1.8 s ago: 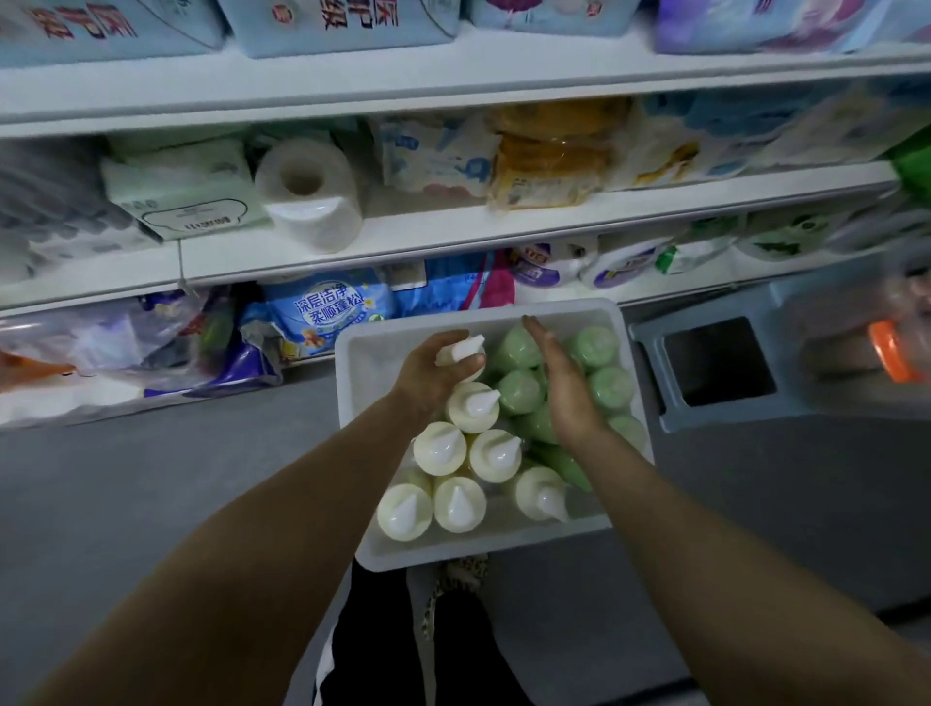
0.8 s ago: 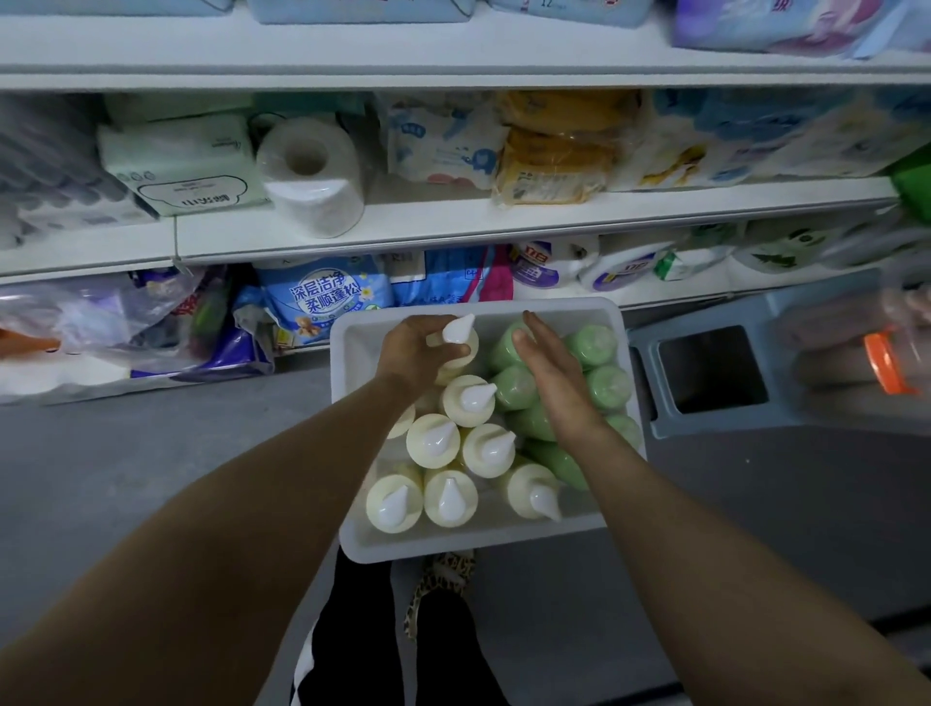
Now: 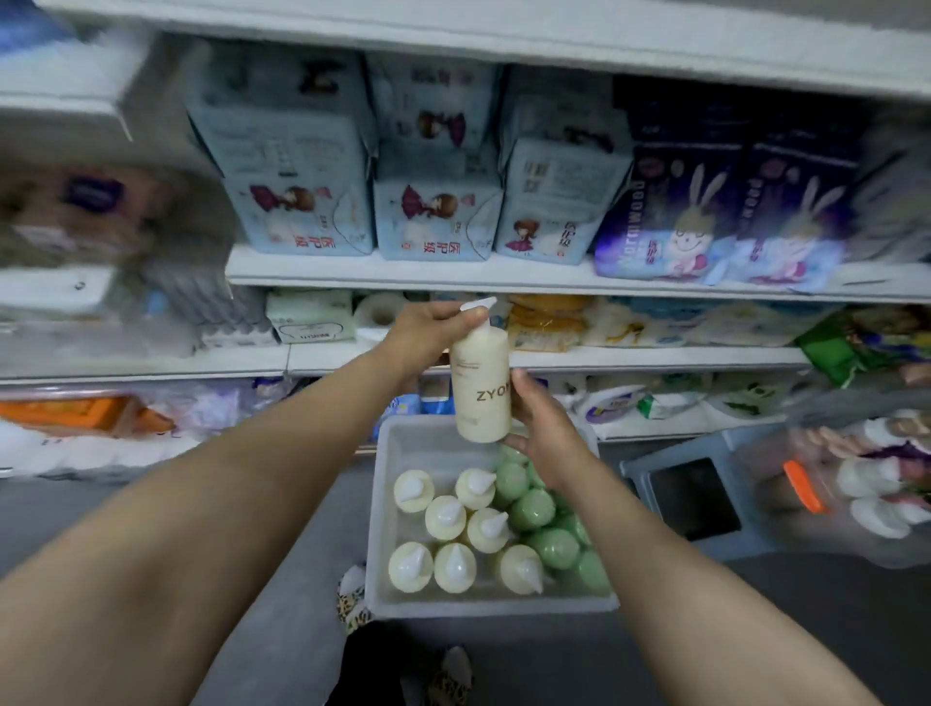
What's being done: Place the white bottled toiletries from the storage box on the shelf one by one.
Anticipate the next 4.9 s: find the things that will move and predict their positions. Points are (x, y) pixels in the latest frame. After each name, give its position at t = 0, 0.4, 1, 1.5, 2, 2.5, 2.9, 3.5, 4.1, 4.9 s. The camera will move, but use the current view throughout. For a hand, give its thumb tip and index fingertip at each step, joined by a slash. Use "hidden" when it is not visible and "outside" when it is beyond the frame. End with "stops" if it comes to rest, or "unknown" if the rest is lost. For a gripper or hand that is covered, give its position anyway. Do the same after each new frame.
cream ZYOME pump bottle: (480, 378) (447, 266) outside outside outside outside outside outside stops
left hand: (484, 313)/(484, 317) (458, 129)/(445, 167) outside outside outside outside outside outside (437, 218)/(432, 231) (484, 465)/(473, 455)
right hand: (511, 366)/(494, 368) (469, 257)/(454, 254) outside outside outside outside outside outside (514, 221)/(510, 223) (524, 453)/(518, 454)

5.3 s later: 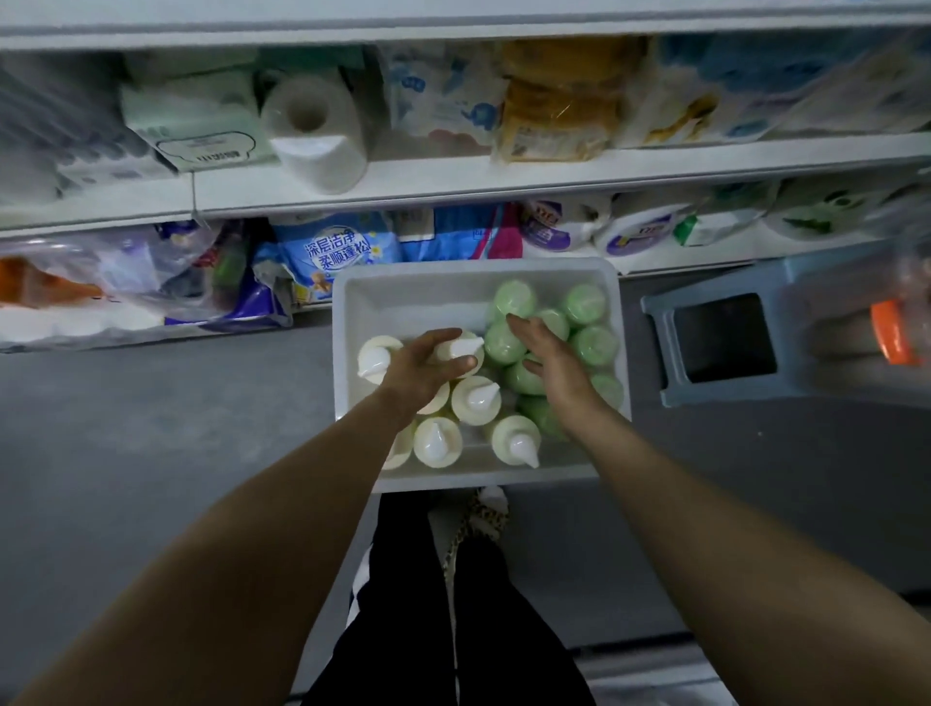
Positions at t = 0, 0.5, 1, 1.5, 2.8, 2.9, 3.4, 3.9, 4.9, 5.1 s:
cream ZYOME pump bottle: (461, 354) (462, 354) (457, 338) (460, 299) hidden hidden hidden hidden hidden hidden
left hand: (476, 359)/(463, 332) (472, 369)/(466, 340) (459, 323)/(454, 306) (440, 196)/(439, 198) unknown
right hand: (531, 321)/(504, 319) (523, 323)/(504, 316) (519, 323)/(506, 317) (497, 266)/(482, 259) unknown

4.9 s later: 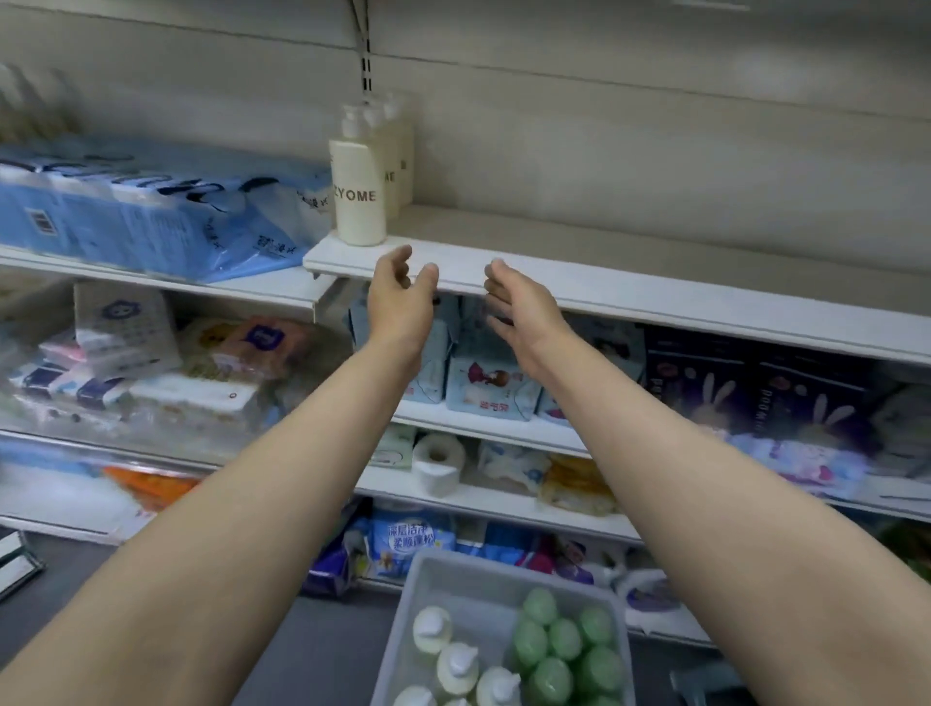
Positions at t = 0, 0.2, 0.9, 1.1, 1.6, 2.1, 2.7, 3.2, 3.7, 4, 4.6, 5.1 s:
cream ZYOME pump bottle: (499, 689) (499, 689) (499, 689) (499, 689) (499, 689) (508, 696) (512, 699) (511, 686) (570, 581) (591, 474) (550, 287) (497, 228)
left hand: (430, 265)/(410, 247) (480, 356)/(462, 339) (525, 643)/(512, 626) (524, 677)/(512, 661) (531, 687)/(507, 665) (527, 694)/(501, 663) outside/(524, 683) (528, 681)/(514, 661) (567, 513)/(565, 521) (590, 393)/(585, 421) (551, 301)/(531, 257) (492, 239)/(477, 217)
right hand: (490, 266)/(484, 272) (533, 350)/(526, 354) (602, 639)/(598, 652) (609, 679)/(605, 693) (601, 693)/(614, 686) (596, 691)/(612, 682) (592, 688)/(611, 680) (599, 678)/(614, 678) (589, 560)/(570, 560) (626, 468)/(579, 461) (580, 290)/(551, 277) (515, 226)/(510, 209)

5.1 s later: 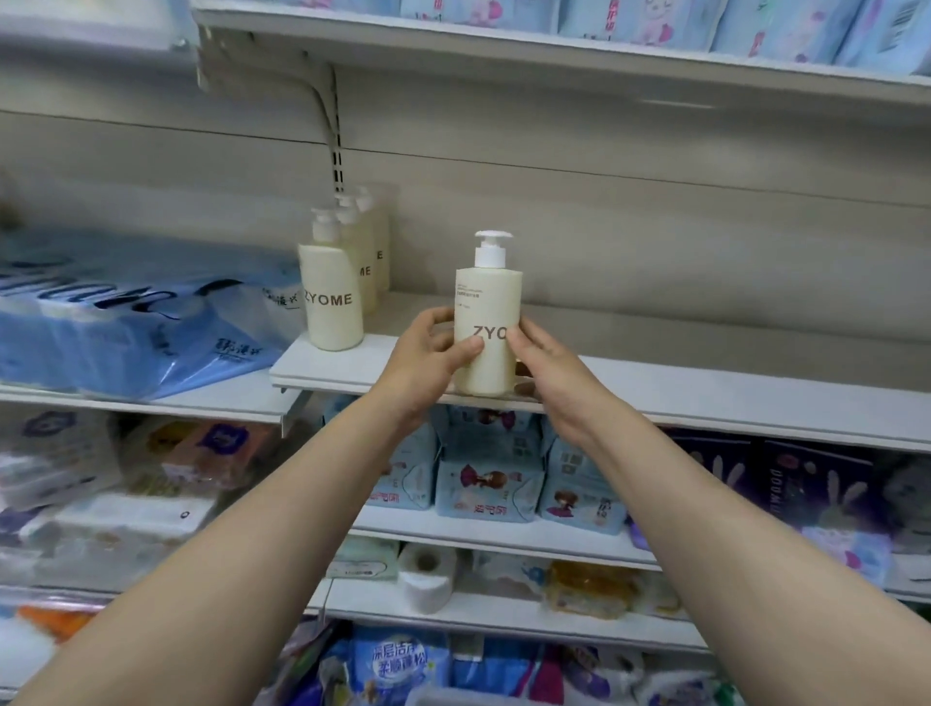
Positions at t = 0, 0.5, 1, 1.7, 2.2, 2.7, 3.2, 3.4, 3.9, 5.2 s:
cream ZYOME pump bottle: (486, 325) (447, 285) (435, 262) (424, 250) stops
left hand: (482, 341)/(464, 315) (442, 298)/(414, 283) (436, 271)/(407, 261) (427, 262)/(404, 257) (436, 262)/(427, 269) (462, 295)/(454, 302) (530, 472)/(517, 471) (532, 593)/(521, 588) outside outside
right hand: (507, 326)/(498, 305) (457, 300)/(462, 280) (468, 262)/(443, 275) (451, 256)/(433, 267) (466, 268)/(468, 276) (529, 299)/(527, 305) (593, 455)/(585, 453) (596, 574)/(588, 578) outside outside

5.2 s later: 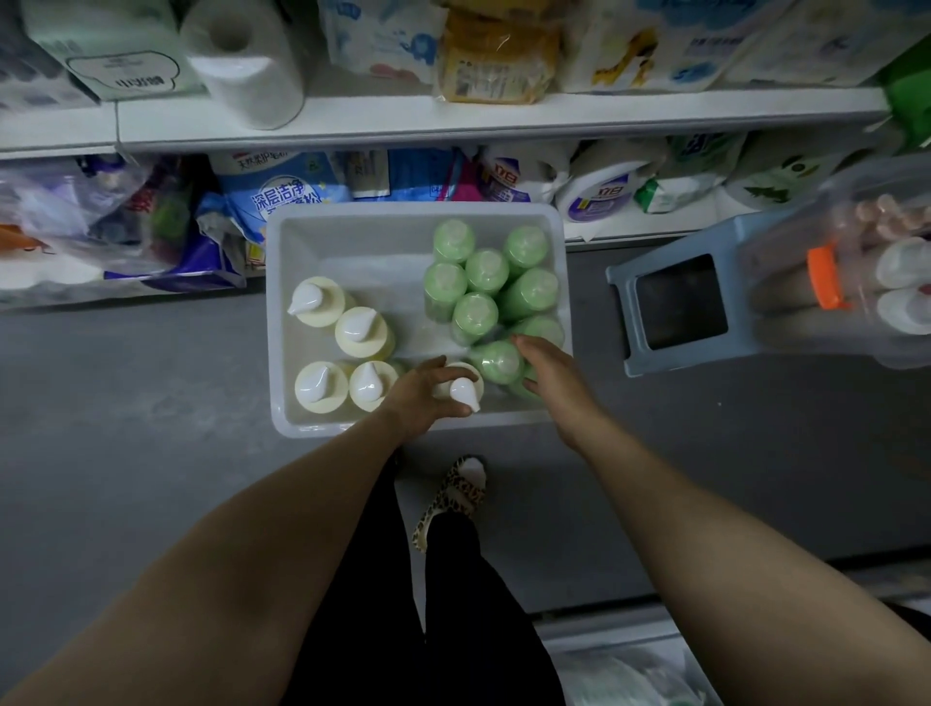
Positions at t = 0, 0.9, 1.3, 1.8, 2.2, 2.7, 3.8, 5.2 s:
cream ZYOME pump bottle: (461, 387) (449, 314) outside hidden hidden hidden hidden hidden
left hand: (469, 414)/(472, 375) (438, 208)/(438, 216) unknown
right hand: (515, 339)/(506, 336) (495, 277)/(468, 285) outside unknown

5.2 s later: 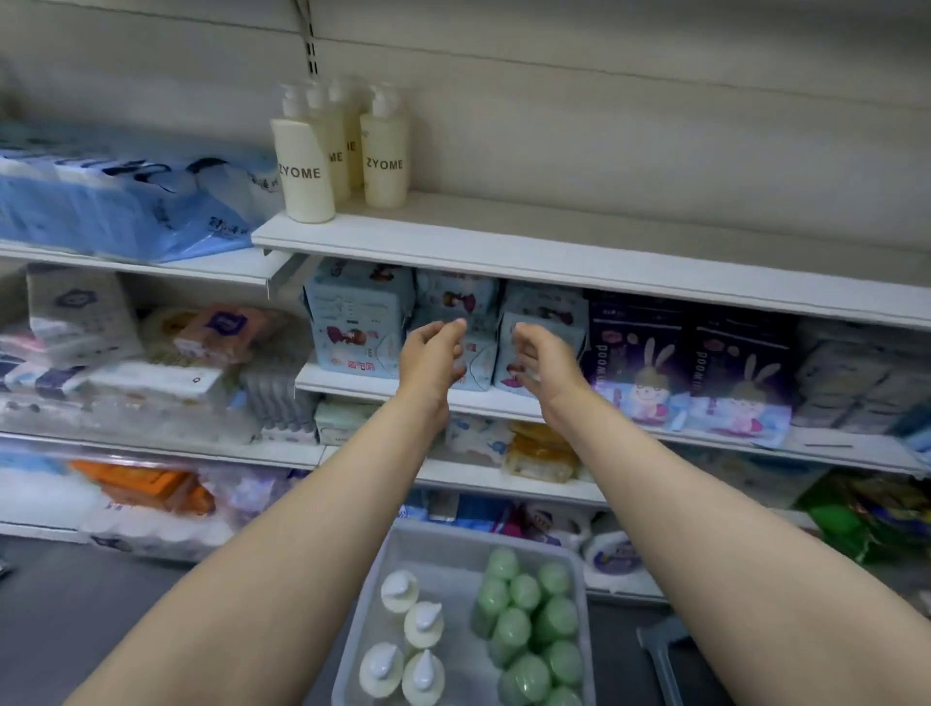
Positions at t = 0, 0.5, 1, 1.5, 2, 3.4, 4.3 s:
cream ZYOME pump bottle: (423, 624) (423, 624) (423, 624) (425, 625) (424, 629) (495, 451) (461, 242)
left hand: (462, 324)/(453, 327) (450, 496)/(440, 496) (435, 609)/(427, 597) (439, 626)/(431, 605) (435, 638)/(427, 614) (506, 367)/(503, 383) (458, 235)/(446, 215)
right hand: (514, 330)/(504, 335) (521, 493)/(515, 501) (502, 572)/(498, 582) (494, 588)/(492, 581) (496, 592)/(493, 581) (518, 441)/(499, 443) (483, 228)/(465, 226)

